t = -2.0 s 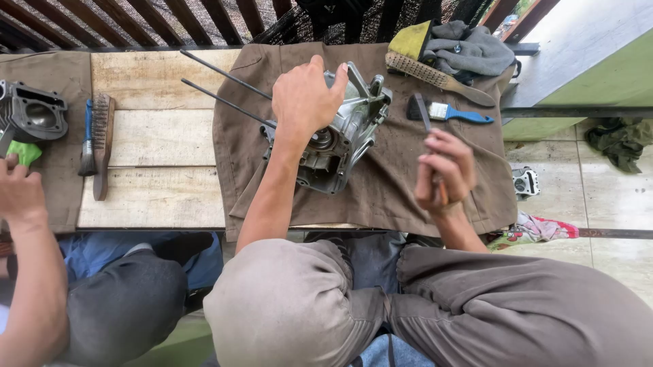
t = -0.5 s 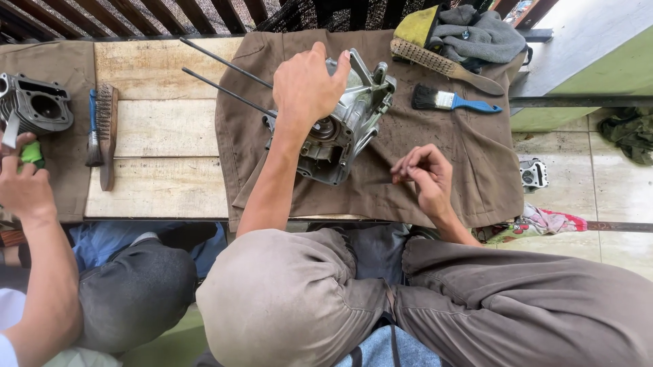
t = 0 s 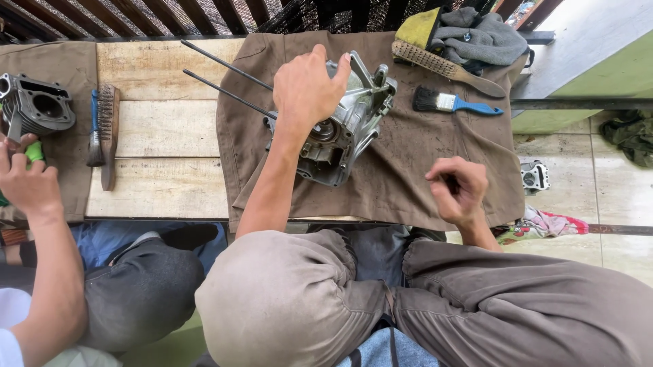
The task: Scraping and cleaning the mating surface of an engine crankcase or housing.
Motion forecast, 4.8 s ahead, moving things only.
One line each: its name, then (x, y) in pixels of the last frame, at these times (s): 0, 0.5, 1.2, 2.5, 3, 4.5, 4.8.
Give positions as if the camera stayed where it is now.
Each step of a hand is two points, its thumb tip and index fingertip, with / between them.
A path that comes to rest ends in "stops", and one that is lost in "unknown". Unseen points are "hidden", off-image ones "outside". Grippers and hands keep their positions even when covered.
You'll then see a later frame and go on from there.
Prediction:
knife with orange-brown handle: (449, 183) (429, 174) (449, 127) (403, 90) (407, 80) (425, 65) (408, 90)
left hand: (346, 55)/(320, 71) (348, 54)/(322, 65) (350, 56)/(325, 57) (344, 48)/(337, 53) (342, 53)/(341, 53) (345, 48)/(339, 43) (346, 47)/(336, 45)
right hand: (437, 178)/(433, 175) (417, 169)/(410, 169) (435, 137)/(432, 134) (407, 91)/(393, 89) (405, 74)/(396, 74) (424, 73)/(419, 67) (410, 99)/(406, 98)

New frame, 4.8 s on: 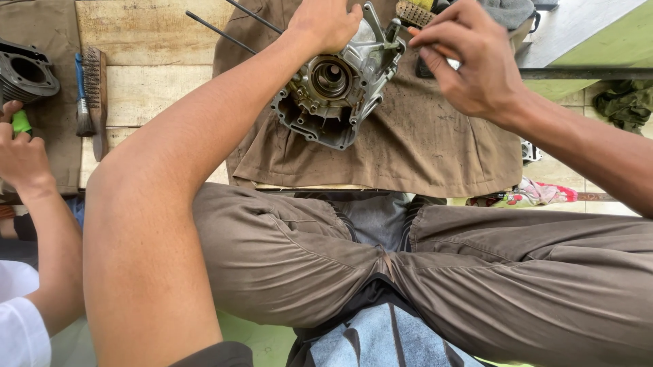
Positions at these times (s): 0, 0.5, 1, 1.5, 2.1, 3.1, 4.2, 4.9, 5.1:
knife with orange-brown handle: (426, 41) (434, 38) (461, 27) (454, 96) (449, 147) hidden (423, 139) (436, 143) (437, 145)
left hand: (357, 7)/(345, 6) (357, 9)/(337, 11) (357, 10)/(336, 17) (357, 11)/(336, 24) (357, 10)/(338, 22) (357, 11)/(337, 25) (357, 14)/(337, 26) stops
right hand: (428, 50)/(424, 49) (434, 49)/(431, 48) (443, 16)/(443, 20) (450, 116)/(459, 113) (440, 147)/(438, 144) (424, 143)/(438, 139) (423, 143)/(438, 139) (435, 139)/(435, 138) (434, 135)/(435, 134)

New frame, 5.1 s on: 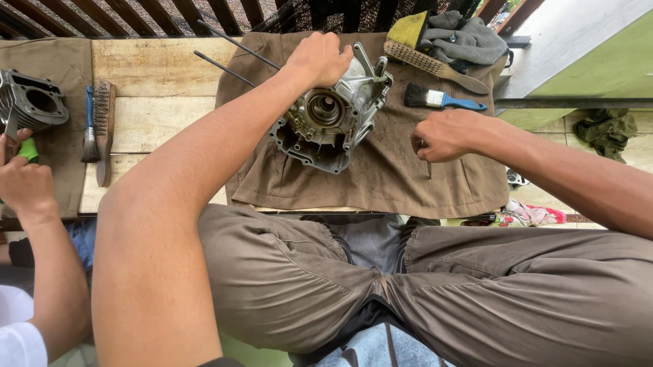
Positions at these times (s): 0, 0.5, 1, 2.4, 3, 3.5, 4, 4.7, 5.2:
knife with orange-brown handle: (428, 163) (421, 108) (412, 56) (391, 56) (412, 88) (389, 86) (387, 78) (393, 90) (388, 95)
left hand: (347, 47)/(330, 59) (349, 41)/(329, 45) (346, 45)/(329, 52) (343, 28)/(328, 45) (340, 33)/(320, 49) (342, 37)/(325, 45) (342, 32)/(328, 56) (341, 35)/(326, 56) (339, 38)/(328, 49)
right hand: (424, 154)/(425, 153) (440, 92)/(446, 89) (428, 57)/(440, 58) (384, 65)/(402, 69) (423, 93)/(412, 79) (401, 105)/(391, 83) (402, 97)/(392, 76) (402, 104)/(391, 80) (395, 111)/(388, 85)

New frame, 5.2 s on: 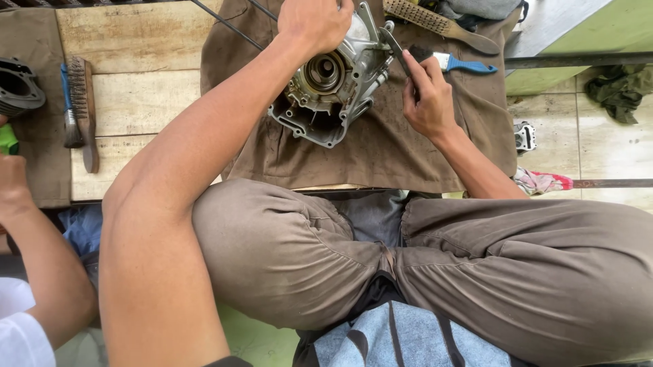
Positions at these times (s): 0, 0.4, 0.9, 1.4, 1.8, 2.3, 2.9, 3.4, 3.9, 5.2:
knife with orange-brown handle: (405, 62) (402, 58) (404, 58) (404, 59) (409, 46) (394, 63) (391, 33) (394, 37) (401, 55) (405, 84)
right hand: (411, 80)/(406, 50) (410, 82)/(403, 52) (412, 79)/(403, 51) (410, 79)/(404, 49) (429, 62)/(411, 44) (406, 68)/(389, 43) (396, 48)/(383, 17) (407, 51)/(390, 29) (415, 63)/(395, 41) (411, 94)/(402, 69)

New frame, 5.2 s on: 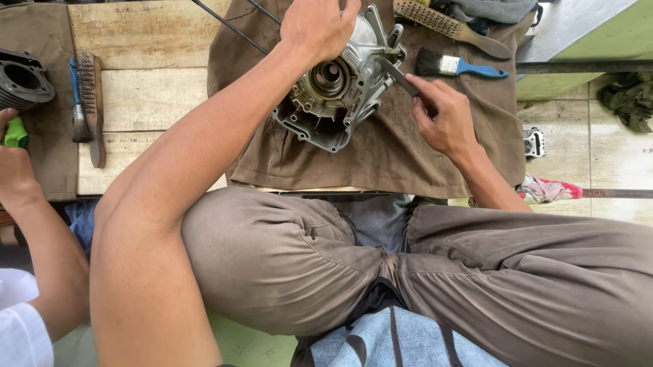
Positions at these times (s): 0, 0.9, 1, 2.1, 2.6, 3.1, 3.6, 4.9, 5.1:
silver engine crankcase with long studs: (336, 76) (334, 77) (336, 75) (336, 80) (336, 74) (326, 72) (315, 70) (338, 98) (341, 119)
knife with orange-brown handle: (412, 89) (402, 89) (406, 75) (410, 86) (413, 90) (398, 115) (397, 109) (445, 81) (448, 77)
right hand: (418, 99)/(410, 74) (413, 100)/(401, 78) (414, 97)/(403, 73) (413, 96)/(402, 71) (417, 100)/(405, 76) (403, 124)/(390, 103) (399, 117)/(392, 97) (449, 91)/(451, 74) (449, 88)/(450, 71)

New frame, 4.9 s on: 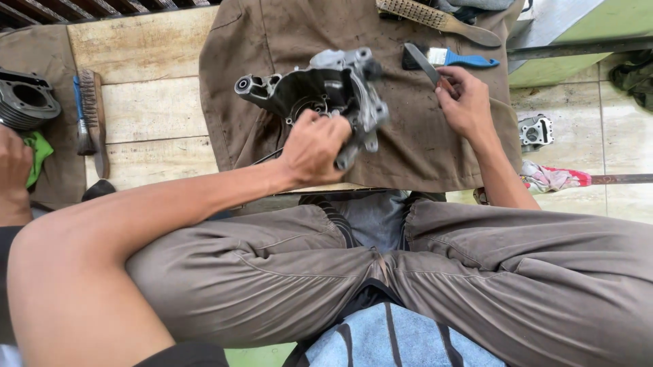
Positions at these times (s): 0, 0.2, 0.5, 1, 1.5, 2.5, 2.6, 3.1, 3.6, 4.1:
silver engine crankcase with long studs: (321, 105) (328, 125) (325, 119) (303, 50) (301, 47) (322, 46) (321, 45) (344, 59) stops
knife with orange-brown handle: (436, 77) (438, 73) (431, 78) (431, 77) (414, 82) (398, 69) (407, 74) (423, 144) stops
left hand: (347, 154)/(343, 133) (328, 183)/(350, 156) (325, 175)/(344, 152) (302, 24)/(289, 11) (308, 15)/(295, 9) (353, 42)/(348, 7) (353, 43)/(348, 3) (343, 59)/(352, 15) (336, 65)/(375, 12) (333, 74)/(380, 32)
right hand: (441, 88)/(441, 70) (440, 85)/(440, 67) (434, 88)/(434, 71) (435, 92)/(433, 70) (421, 95)/(421, 68) (409, 94)/(402, 63) (416, 95)/(411, 65) (426, 147)/(429, 133) stops

